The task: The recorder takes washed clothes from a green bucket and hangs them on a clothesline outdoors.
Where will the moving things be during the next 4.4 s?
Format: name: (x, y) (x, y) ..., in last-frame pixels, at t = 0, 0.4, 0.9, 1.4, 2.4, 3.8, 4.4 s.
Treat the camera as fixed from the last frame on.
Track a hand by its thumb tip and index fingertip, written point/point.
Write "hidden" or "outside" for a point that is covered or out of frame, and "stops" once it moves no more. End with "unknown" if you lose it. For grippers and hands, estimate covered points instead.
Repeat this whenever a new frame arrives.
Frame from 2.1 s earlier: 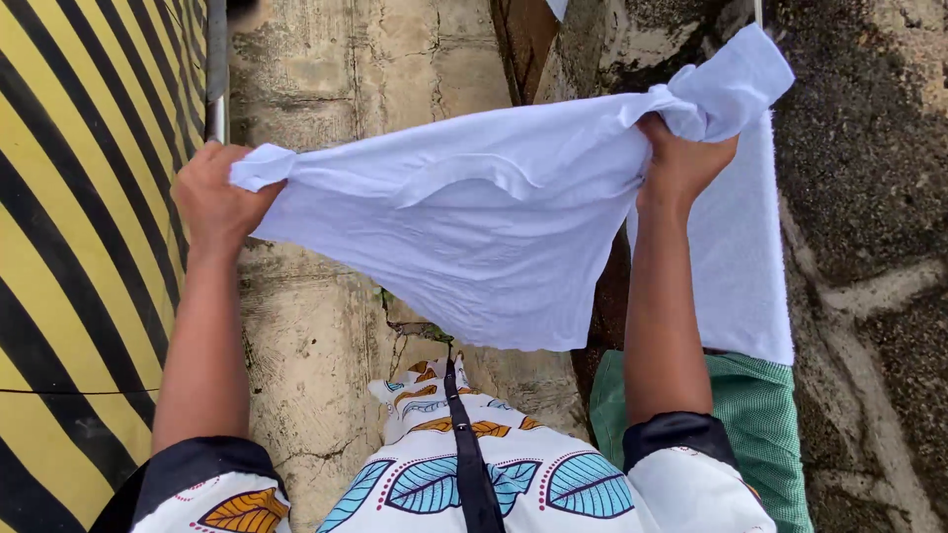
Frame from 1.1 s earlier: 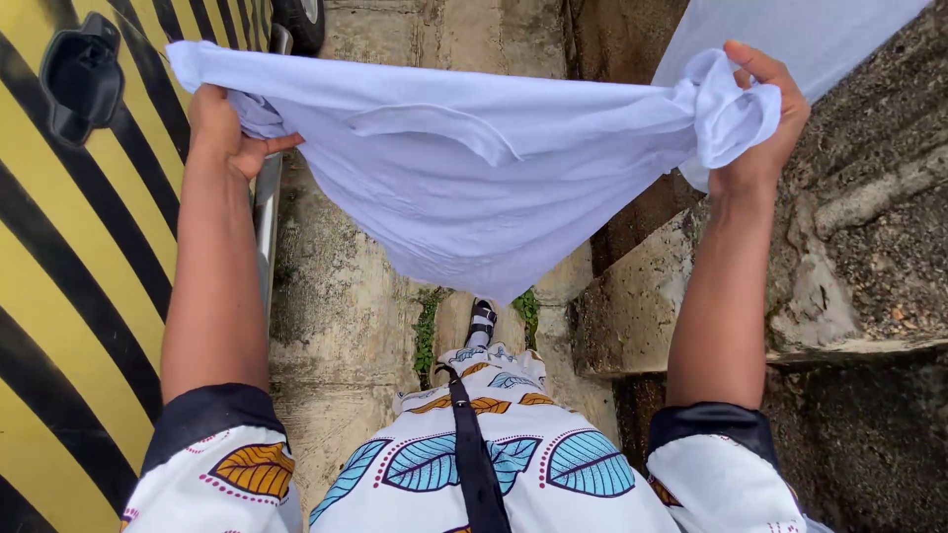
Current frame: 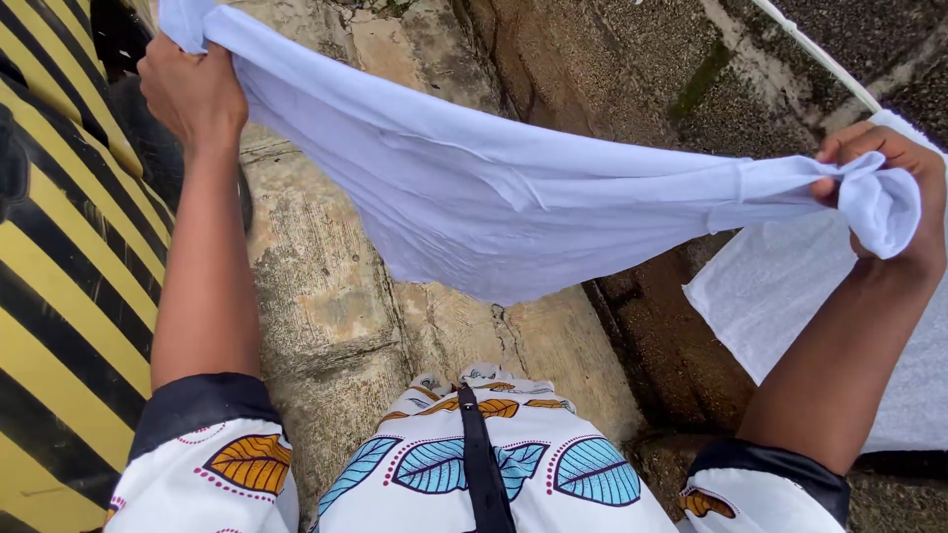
white T-shirt: (481, 200) (521, 118) (614, 66) outside (621, 51) (671, 63) (632, 48)
left hand: (215, 18)/(198, 31) outside outside unknown
right hand: (812, 177)/(843, 172) (868, 138)/(884, 136) outside outside (744, 83)/(747, 116) (841, 94)/(850, 107) (812, 153)/(807, 158)

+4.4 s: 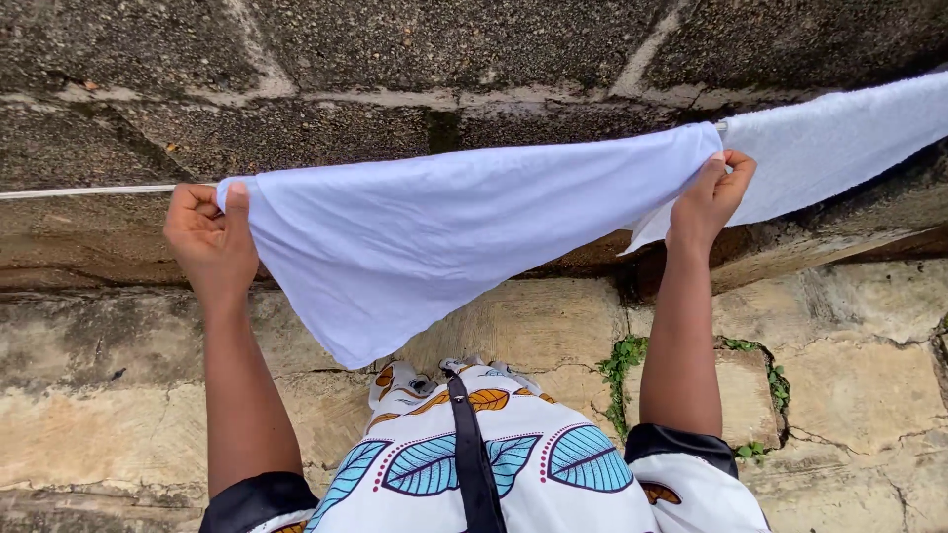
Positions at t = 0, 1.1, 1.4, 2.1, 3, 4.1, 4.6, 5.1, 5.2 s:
white T-shirt: (444, 230) (464, 207) (471, 242) (475, 219) stops
left hand: (239, 182)/(229, 202) (349, 283)/(348, 286) (357, 293)/(352, 297) (616, 337)/(604, 340) outside outside outside outside outside
right hand: (720, 153)/(715, 156) (593, 232)/(602, 228) (606, 261)/(617, 273) (767, 418)/(768, 419) outside outside outside outside outside

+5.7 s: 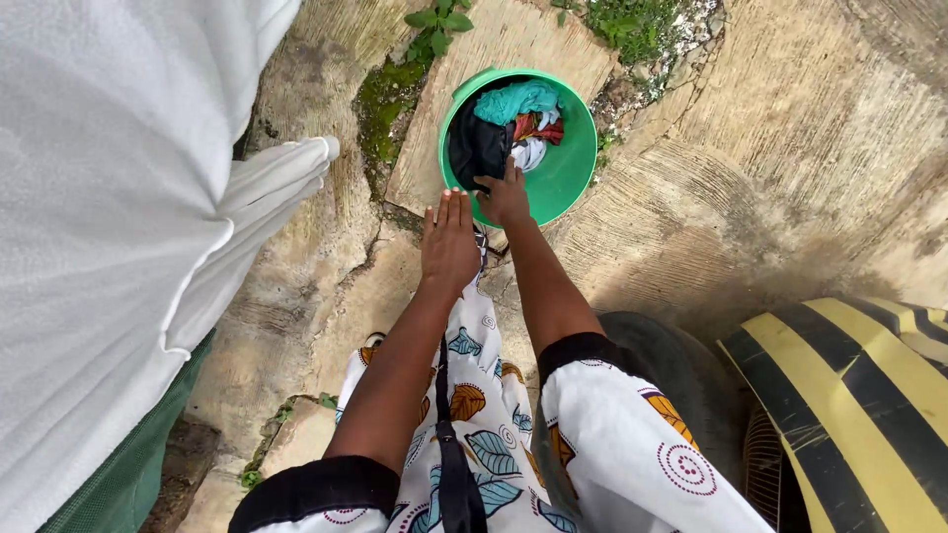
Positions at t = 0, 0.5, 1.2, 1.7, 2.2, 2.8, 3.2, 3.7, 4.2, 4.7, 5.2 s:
black satin garment: (478, 147) (500, 141) (275, 503) outside outside outside outside outside outside outside outside
left hand: (467, 234)/(462, 190) (473, 258)/(454, 210) (286, 468)/(255, 472) outside outside outside outside outside outside outside outside
right hand: (477, 192)/(477, 173) (506, 182)/(517, 175) outside outside unknown

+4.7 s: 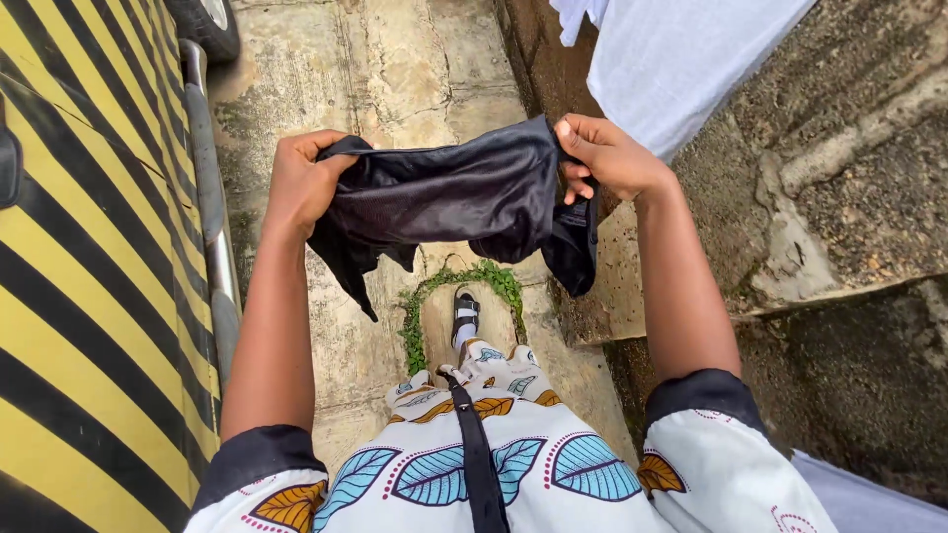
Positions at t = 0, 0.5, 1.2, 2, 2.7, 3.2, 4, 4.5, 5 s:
black satin garment: (452, 195) (350, 99) (334, 36) outside outside outside outside outside outside
left hand: (349, 157)/(362, 148) outside outside outside outside outside outside outside outside
right hand: (568, 141)/(567, 159) (462, 13)/(456, 28) outside outside outside outside outside outside outside

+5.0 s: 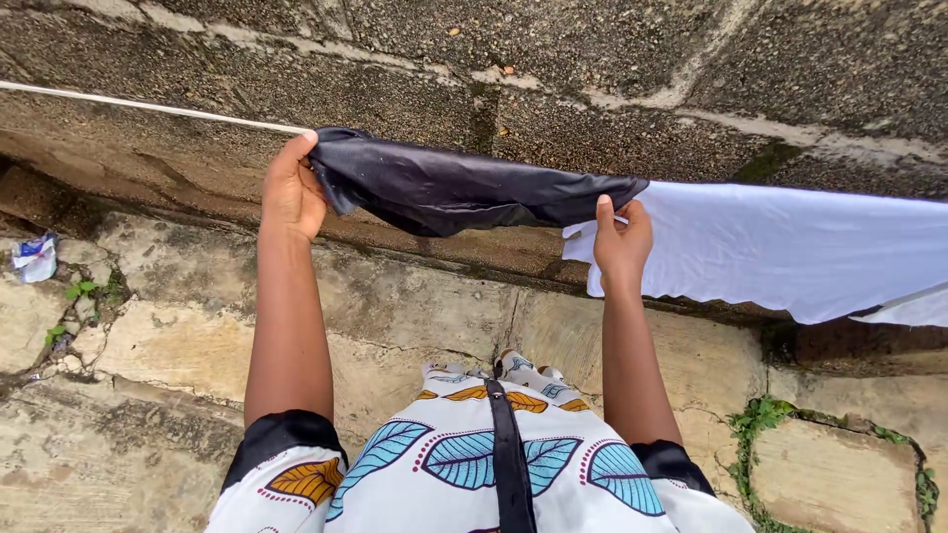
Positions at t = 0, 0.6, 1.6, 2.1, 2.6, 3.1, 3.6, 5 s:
black satin garment: (462, 187) (481, 207) (457, 190) (436, 190) (436, 190) hidden hidden hidden
left hand: (311, 133)/(315, 136) (323, 137)/(328, 151) (367, 208)/(360, 222) (629, 333)/(621, 319) outside outside outside outside
right hand: (603, 196)/(610, 205) (618, 172)/(623, 188) (600, 233)/(626, 229) (702, 339)/(719, 340) outside outside outside outside

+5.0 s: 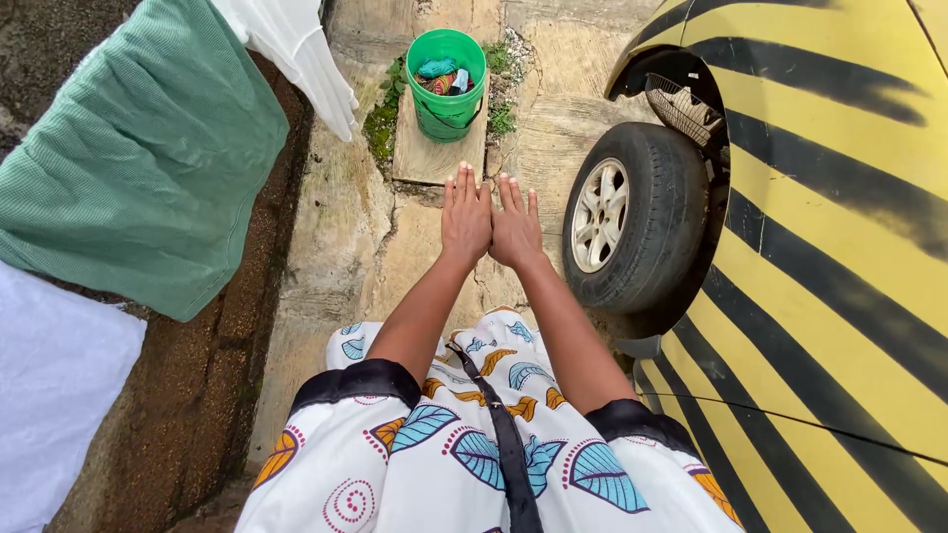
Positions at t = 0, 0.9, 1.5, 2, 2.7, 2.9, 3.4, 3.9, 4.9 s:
small white garment: hidden (448, 101) (448, 101) (448, 101) (447, 70) (457, 43) outside outside (231, 352)
left hand: (485, 206)/(482, 183) (482, 42)/(458, 23) (454, 34)/(434, 27) (453, 63)/(441, 63) (448, 48)/(440, 61) (449, 15)/(433, 19) outside outside (430, 383)/(420, 433)
right hand: (490, 238)/(485, 188) (491, 50)/(482, 27) (475, 44)/(471, 37) (454, 100)/(458, 88) (451, 52)/(453, 54) (465, 12)/(456, 15) outside outside outside

